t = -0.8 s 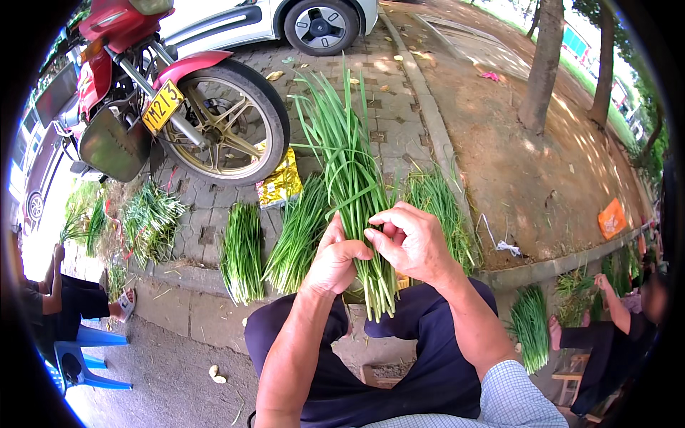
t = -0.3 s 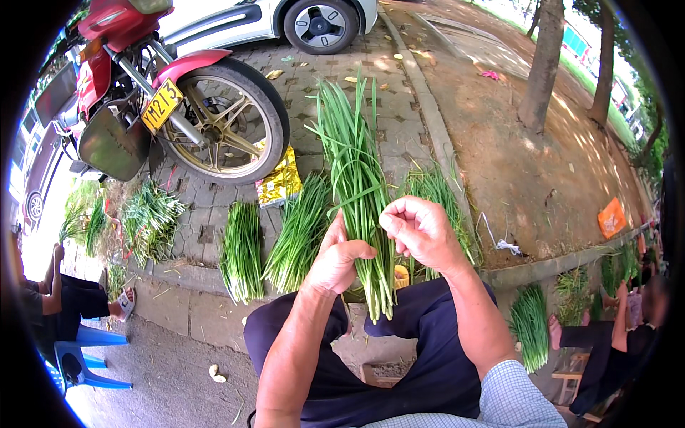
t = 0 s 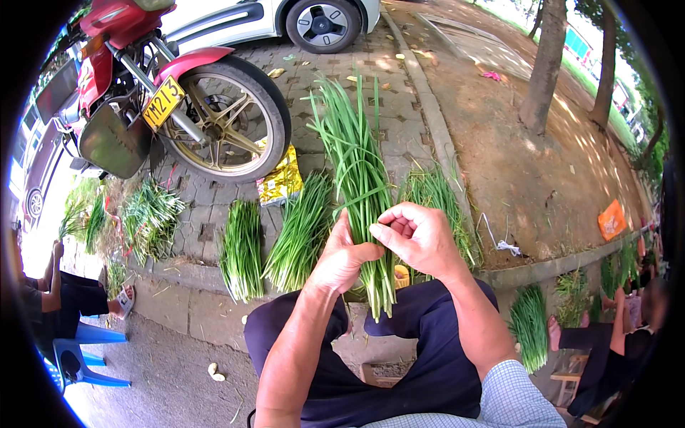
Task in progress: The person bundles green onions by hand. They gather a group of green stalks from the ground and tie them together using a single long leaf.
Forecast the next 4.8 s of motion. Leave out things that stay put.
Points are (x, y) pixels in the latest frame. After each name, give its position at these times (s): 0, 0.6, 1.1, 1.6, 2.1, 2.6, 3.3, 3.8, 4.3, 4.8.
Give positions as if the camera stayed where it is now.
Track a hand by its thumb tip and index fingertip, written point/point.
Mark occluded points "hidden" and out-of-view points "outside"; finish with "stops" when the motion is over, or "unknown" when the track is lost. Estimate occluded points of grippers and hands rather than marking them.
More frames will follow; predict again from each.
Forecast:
bunch of long green onion stalks: (361, 196) (359, 196) (361, 197) (358, 197) (367, 197) (365, 198) (345, 193) (368, 199) stops
left hand: (382, 251)/(378, 206) (376, 254)/(375, 201) (377, 251)/(378, 205) (390, 238)/(373, 204) (394, 245)/(382, 207) (392, 246)/(377, 204) (375, 233)/(359, 197) (382, 253)/(378, 210) (375, 259)/(378, 209) (371, 257)/(378, 204)
right hand: (378, 229)/(384, 227) (376, 231)/(383, 227) (387, 224)/(388, 225) (386, 227)/(386, 206) (384, 234)/(383, 225) (405, 212)/(401, 219) (393, 218)/(393, 211) (380, 237)/(373, 223) (379, 241)/(380, 236) (390, 219)/(391, 217)

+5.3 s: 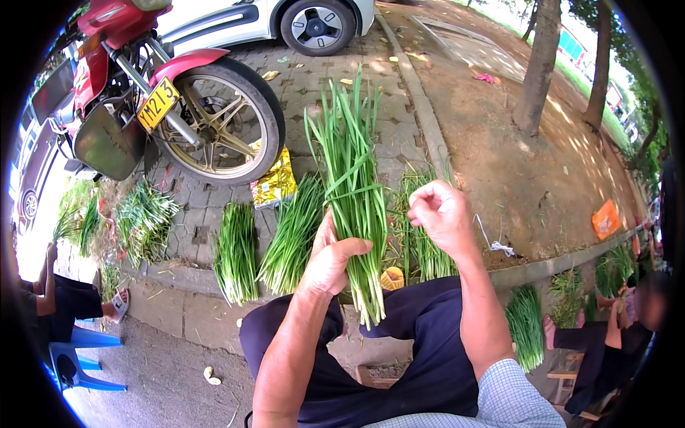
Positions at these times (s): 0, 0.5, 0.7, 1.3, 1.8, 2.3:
left hand: (370, 247)/(369, 203) (380, 243)/(367, 207) (386, 245)/(370, 209) (382, 247)/(369, 210) (370, 237)/(358, 205) (378, 246)/(368, 216)
right hand: (412, 199)/(414, 197) (377, 213)/(377, 203) (380, 217)/(382, 206) (388, 207)/(391, 204) (396, 207)/(386, 202) (378, 221)/(378, 214)

